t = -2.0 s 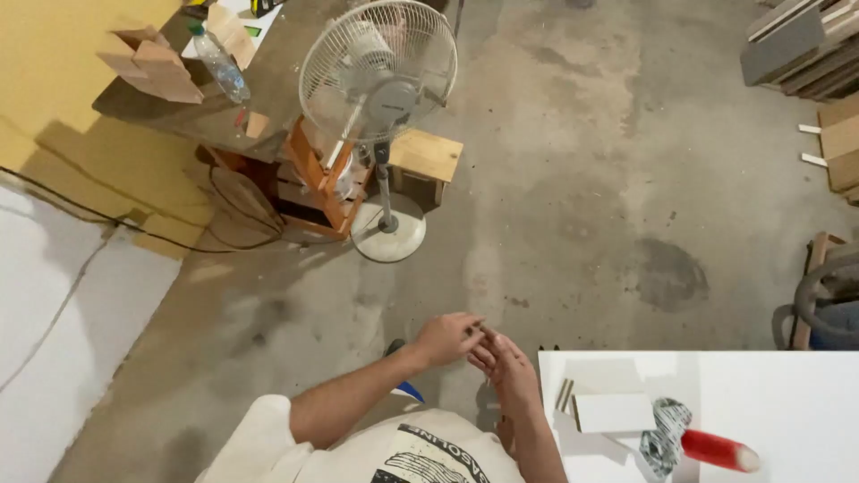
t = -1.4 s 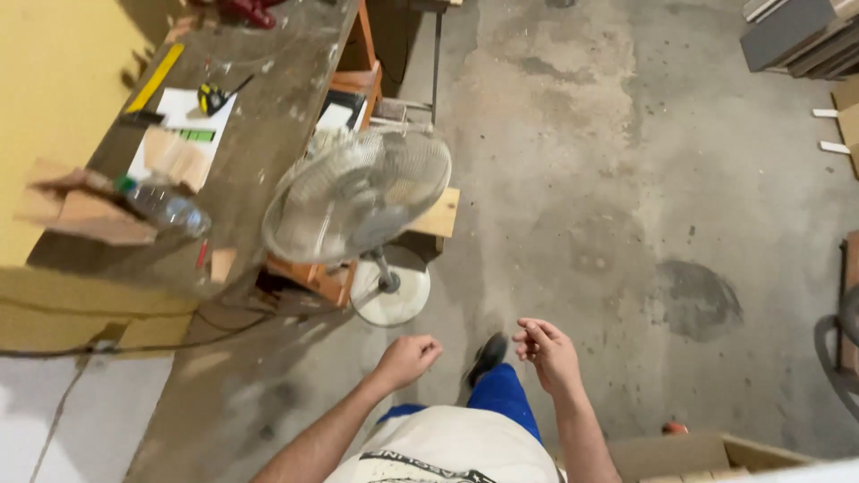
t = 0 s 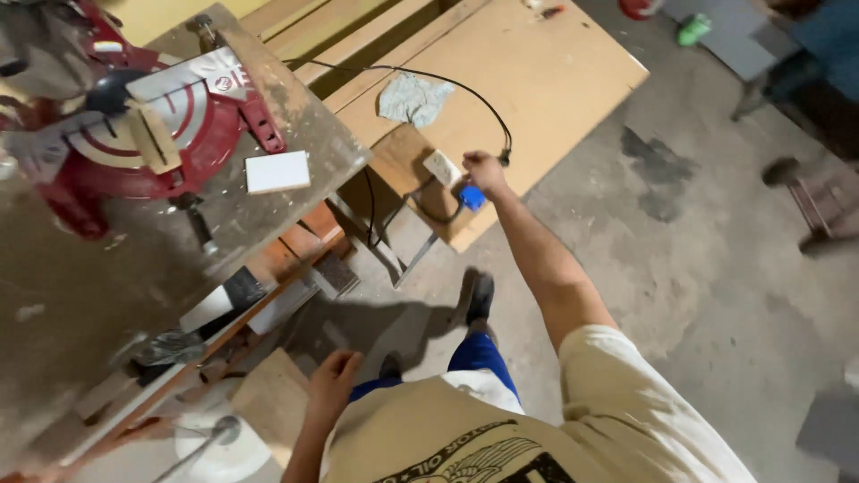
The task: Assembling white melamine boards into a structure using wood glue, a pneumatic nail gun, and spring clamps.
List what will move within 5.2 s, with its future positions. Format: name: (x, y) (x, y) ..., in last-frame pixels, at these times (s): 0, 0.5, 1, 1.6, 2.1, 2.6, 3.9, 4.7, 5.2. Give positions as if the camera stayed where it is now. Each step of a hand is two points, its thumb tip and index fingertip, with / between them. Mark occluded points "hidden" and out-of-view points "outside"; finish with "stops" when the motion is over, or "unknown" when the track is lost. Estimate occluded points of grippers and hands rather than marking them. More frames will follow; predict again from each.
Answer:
green-and-white patterned rag: (413, 99) (413, 99) (405, 233) (584, 356) outside outside outside outside outside
left hand: (358, 355)/(359, 365) (452, 331)/(455, 336) (557, 335)/(578, 346) (766, 420)/(757, 413) outside outside outside outside outside
right hand: (463, 160)/(463, 154) (444, 95)/(443, 87) (480, 285)/(474, 283) (584, 388)/(577, 386) outside outside outside outside outside

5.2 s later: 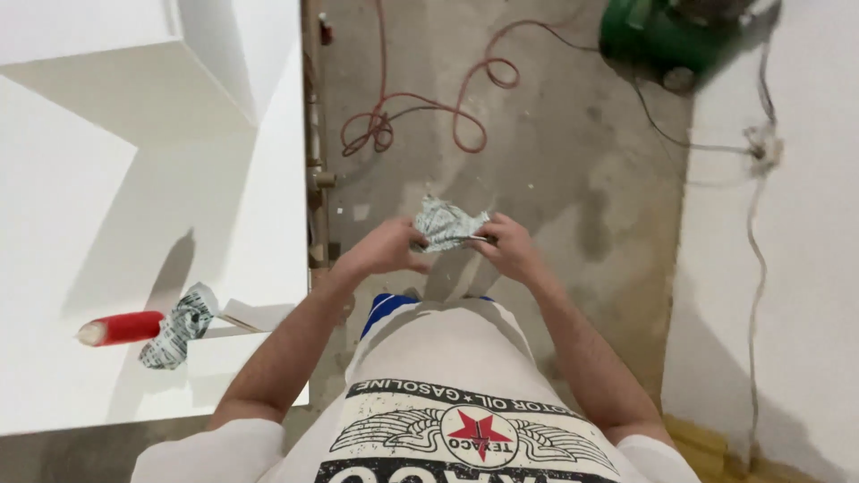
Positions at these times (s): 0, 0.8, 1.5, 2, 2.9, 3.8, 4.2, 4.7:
green-and-white patterned rag: (447, 224) (330, 155) (240, 178) (222, 146) (222, 146) (222, 146) (208, 133) (187, 87)
left hand: (429, 274)/(429, 247) (317, 122)/(321, 162) (219, 180)/(182, 180) (161, 154)/(136, 152) (173, 130)/(142, 133) (153, 153)/(139, 144) (222, 152)/(223, 154) (192, 154)/(185, 134)
right hand: (469, 244)/(474, 237) (365, 164)/(340, 154) (303, 131)/(305, 135) (289, 114)/(290, 114) (269, 131)/(279, 122) (284, 128)/(280, 119) (295, 10)/(289, 7) outside

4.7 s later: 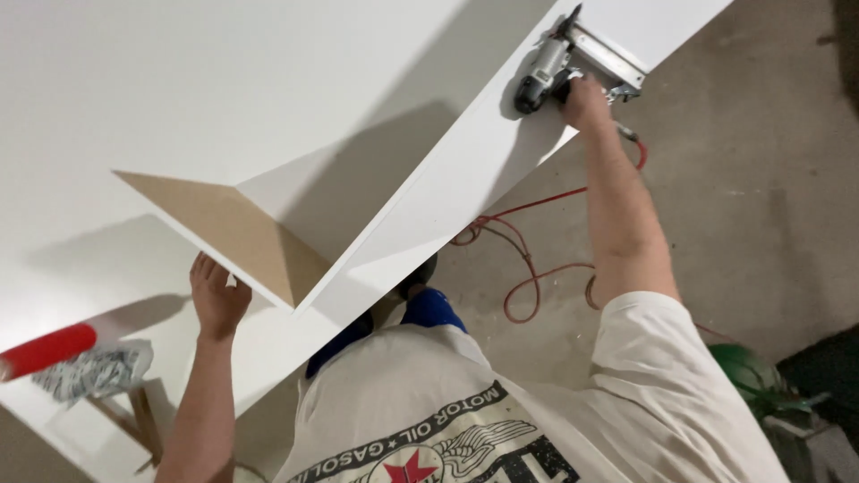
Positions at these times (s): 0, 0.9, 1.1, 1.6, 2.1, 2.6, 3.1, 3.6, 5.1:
green-and-white patterned rag: (264, 252) (247, 264) stops
silver-and-black pneumatic nail gun: (570, 67) (369, 341) (375, 361) (362, 340) stops
left hand: (229, 267)/(241, 249) (67, 129)/(107, 154) (202, 135)/(222, 161) (207, 133)/(229, 167) (208, 133)/(225, 173) (208, 129)/(226, 169) (209, 131)/(225, 171) (213, 134)/(230, 174) (215, 135)/(228, 175)
right hand: (564, 103)/(574, 92) (380, 344)/(354, 342) (396, 358)/(368, 373) (378, 343)/(356, 347) (373, 340)/(350, 335) stops

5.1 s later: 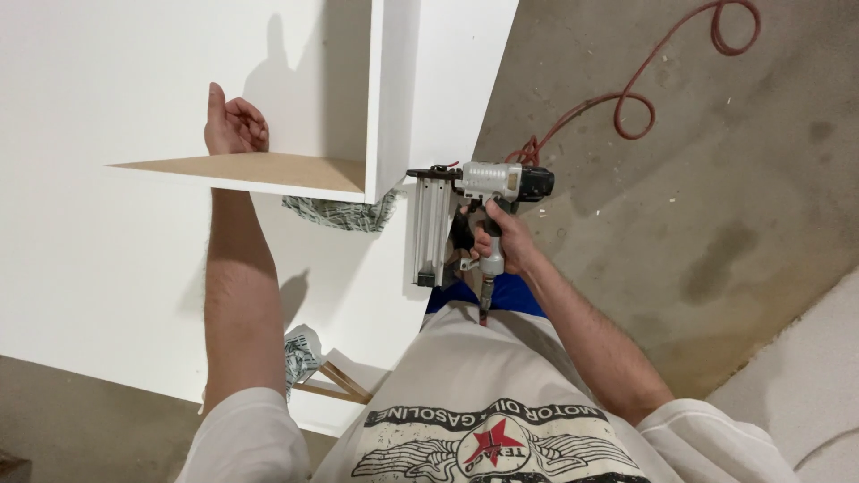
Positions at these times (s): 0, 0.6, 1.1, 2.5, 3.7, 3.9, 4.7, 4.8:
silver-and-black pneumatic nail gun: (476, 200) (477, 197) (476, 198) (529, 205) (588, 213) (643, 200) outside outside
left hand: (212, 82)/(254, 118) (215, 82)/(256, 118) (216, 82)/(256, 117) (203, 82)/(253, 112) (445, 221)/(443, 234) (601, 224)/(572, 220) outside outside
right hand: (490, 202)/(463, 212) (491, 199)/(463, 210) (489, 200)/(463, 212) (543, 203)/(525, 237) (594, 226)/(570, 235) (654, 221)/(621, 231) outside outside

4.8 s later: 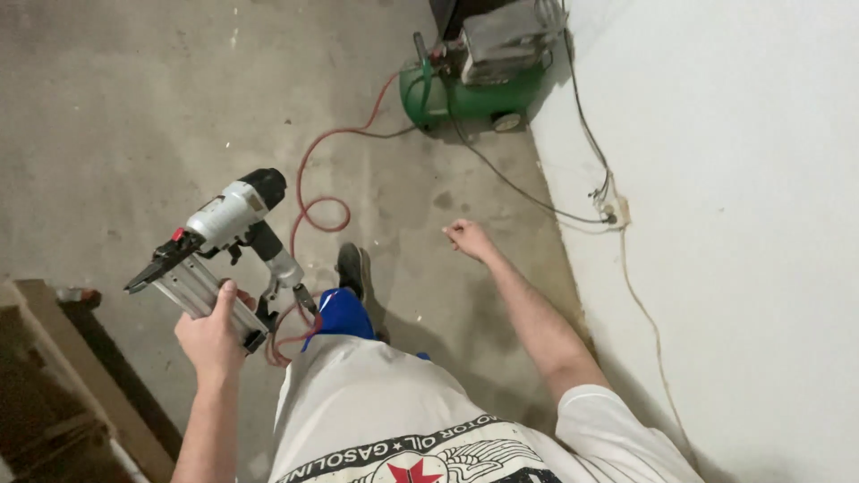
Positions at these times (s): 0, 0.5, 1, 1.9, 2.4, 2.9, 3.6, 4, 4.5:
silver-and-black pneumatic nail gun: (219, 244) (331, 69) (400, 56) (410, 61) (412, 54) (408, 58) (399, 177) (393, 442) outside
left hand: (229, 283)/(230, 296) (329, 100)/(328, 112) (411, 64)/(411, 78) (424, 70)/(429, 82) (427, 62)/(431, 76) (425, 71)/(431, 83) (431, 194)/(441, 202) (443, 477)/(435, 475) outside
right hand: (446, 231)/(449, 236) (455, 71)/(458, 77) (440, 62)/(443, 51) (445, 63)/(444, 51) (439, 60)/(444, 56) (439, 41)/(441, 33) (426, 169)/(424, 184) (415, 410)/(419, 397) outside

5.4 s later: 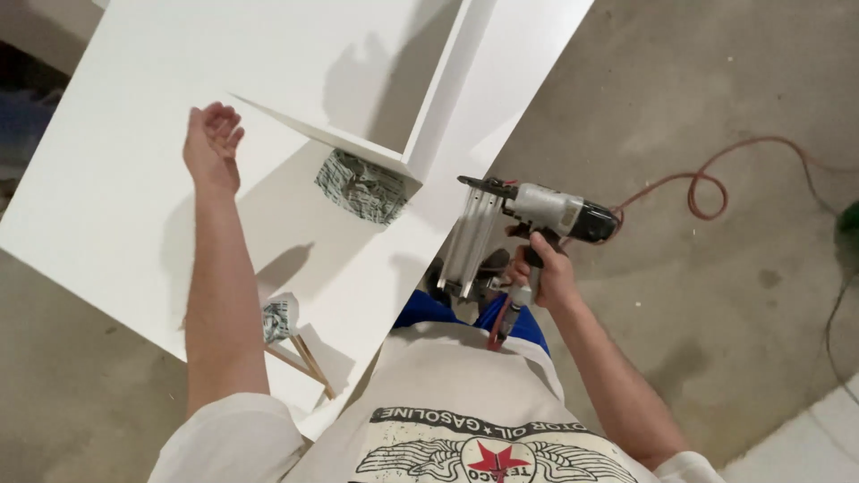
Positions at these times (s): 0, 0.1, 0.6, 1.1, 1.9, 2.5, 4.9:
silver-and-black pneumatic nail gun: (523, 225) (504, 225) (475, 215) (474, 214) (469, 208) (469, 215) hidden
left hand: (194, 109)/(217, 106) (187, 78)/(224, 75) (233, 41)/(279, 47) (258, 47)/(306, 56) (265, 53)/(313, 64) (264, 52)/(312, 63) unknown
right hand: (534, 227)/(529, 266) (520, 230)/(513, 267) (491, 223)/(461, 227) (489, 223)/(460, 225) (482, 206)/(474, 245) (479, 220)/(456, 233) (673, 397)/(663, 398)

